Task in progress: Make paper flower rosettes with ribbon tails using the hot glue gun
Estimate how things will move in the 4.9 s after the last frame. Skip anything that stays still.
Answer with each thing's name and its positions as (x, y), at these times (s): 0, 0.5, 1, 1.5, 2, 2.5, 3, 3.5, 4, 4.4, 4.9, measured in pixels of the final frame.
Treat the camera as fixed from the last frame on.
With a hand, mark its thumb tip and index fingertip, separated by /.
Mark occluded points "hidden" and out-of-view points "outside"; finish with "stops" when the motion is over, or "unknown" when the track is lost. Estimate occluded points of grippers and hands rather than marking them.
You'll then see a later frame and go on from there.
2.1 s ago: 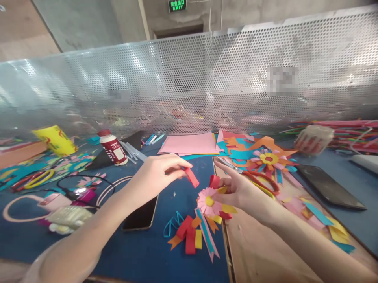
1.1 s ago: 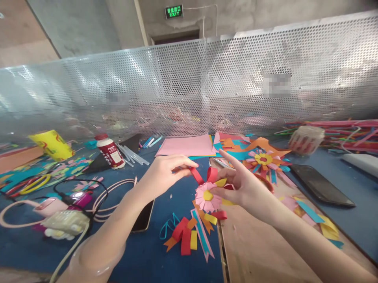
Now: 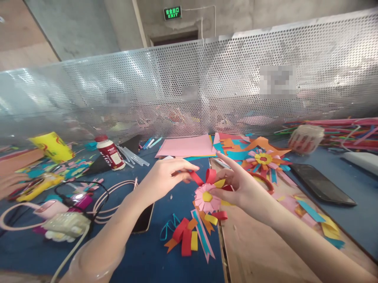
pink paper flower with yellow center: (207, 197) (207, 196) (207, 195) (207, 194) (207, 192) (207, 191) (208, 192) (208, 193) (207, 192) (207, 184) (204, 186)
red paper loop: (197, 178) (197, 178) (197, 177) (198, 175) (198, 174) (197, 174) (198, 175) (198, 176) (198, 177) (197, 180) (197, 211)
left hand: (189, 173)/(197, 170) (187, 174)/(196, 166) (188, 163)/(195, 158) (197, 177)/(196, 158) (200, 177)/(197, 163) (202, 176)/(197, 164) (205, 187)/(199, 165) (206, 188)/(200, 165) (206, 186)/(201, 166) (197, 181)/(198, 162) (189, 205)/(208, 199)
right hand: (212, 190)/(218, 153) (211, 189)/(218, 153) (212, 188)/(218, 153) (212, 187)/(217, 153) (213, 186)/(219, 153) (213, 185)/(218, 153) (212, 184)/(217, 153) (211, 184)/(217, 154) (211, 183)/(216, 154) (214, 186)/(213, 166) (223, 196)/(213, 194)

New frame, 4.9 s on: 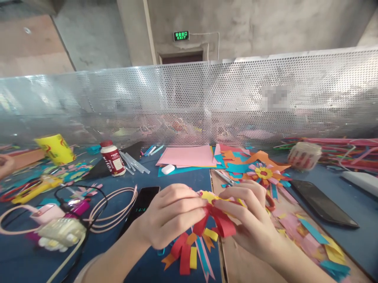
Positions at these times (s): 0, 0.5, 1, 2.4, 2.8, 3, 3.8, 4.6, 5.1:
pink paper flower with yellow center: (207, 197) (209, 201) (211, 207) (209, 213) (209, 201) (204, 205) (197, 218) stops
red paper loop: (201, 223) (203, 220) (201, 192) (198, 190) (202, 182) (196, 189) (188, 205) stops
red paper loop: (179, 244) (179, 244) (179, 244) (179, 244) (179, 244) (179, 244) (181, 239) (180, 220) (180, 220)
left hand: (192, 216)/(213, 210) (197, 214)/(209, 204) (208, 202)/(202, 179) (204, 197)/(204, 204) (203, 191)/(204, 191) (193, 196)/(191, 202) (179, 250)/(171, 244) (173, 222)/(173, 223) (178, 226)/(185, 219)
right hand: (226, 209)/(216, 206) (220, 214)/(214, 211) (213, 201)/(213, 202) (215, 198)/(216, 193) (215, 189)/(217, 185) (209, 195)/(213, 187) (211, 211)/(208, 204) (234, 249)/(227, 243) (231, 233)/(224, 228)

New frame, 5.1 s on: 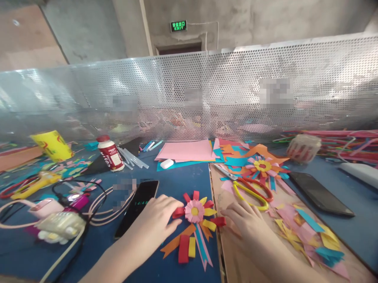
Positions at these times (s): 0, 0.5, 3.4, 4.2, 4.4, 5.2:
red paper loop: (178, 212) hidden (175, 202) (175, 202) (175, 202) (179, 204)
red paper loop: (184, 248) (184, 248) (180, 226) (181, 217) (181, 217) (179, 214)
red paper loop: (218, 222) (215, 218) (206, 206) stops
left hand: (177, 218)/(183, 211) (191, 215)/(192, 218) (170, 232)/(176, 224) (174, 223)/(179, 215) (175, 222)/(179, 213) (164, 210)/(179, 202)
right hand: (228, 224)/(222, 219) (225, 219)/(220, 219) (215, 219)/(209, 221) (203, 219)/(195, 214) (204, 218)/(194, 213) (225, 217)/(215, 206)

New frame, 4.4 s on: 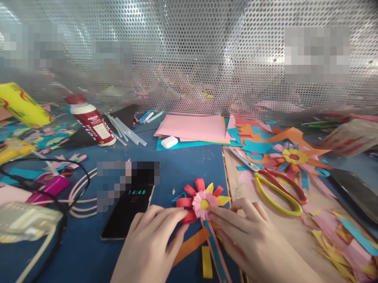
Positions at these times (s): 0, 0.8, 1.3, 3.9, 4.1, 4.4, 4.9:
yellow paper loop: (207, 262) (207, 262) (207, 262) hidden (202, 242) (204, 240) (200, 250)
orange paper ribbon tail: (189, 246) (189, 246) (189, 246) hidden (196, 221) (197, 219) (195, 222)
left hand: (181, 225)/(186, 215) (166, 206)/(185, 195) (176, 204)/(185, 193) unknown
right hand: (222, 228)/(208, 217) (257, 234)/(241, 216) (250, 241)/(242, 231) (230, 252)/(220, 249) (229, 249)/(219, 246) (224, 255)/(216, 245) (222, 255)/(215, 254)

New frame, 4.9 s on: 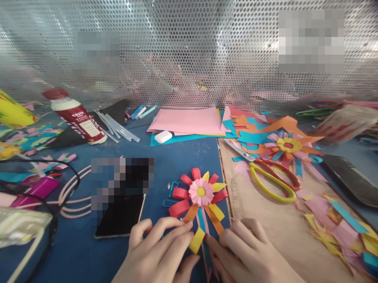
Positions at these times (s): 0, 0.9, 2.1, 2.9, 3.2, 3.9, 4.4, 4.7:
yellow paper loop: (197, 241) (195, 239) (183, 220) (192, 216) (192, 214) (193, 212) stops
orange paper ribbon tail: (191, 215) (188, 215) (184, 230) stops
left hand: (189, 249)/(195, 237) (187, 245)/(192, 239) (174, 231)/(179, 228) (182, 223)/(186, 231) (181, 220)/(188, 222) (184, 216)/(189, 217) stops
right hand: (218, 245)/(211, 243) (209, 200)/(212, 206) (227, 216)/(231, 222) (226, 217)/(230, 223) (223, 216)/(228, 221) (223, 217)/(229, 223) (205, 205)/(209, 210) (206, 207)/(211, 213)

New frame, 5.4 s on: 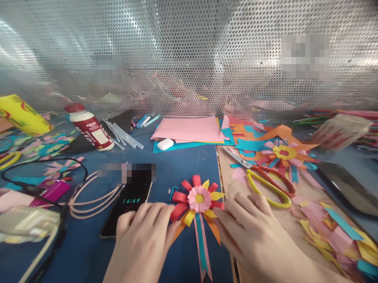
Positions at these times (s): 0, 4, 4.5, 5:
right hand: (220, 217)/(222, 224) (203, 205)/(210, 211) (223, 191)/(218, 195) (228, 206)/(227, 207)

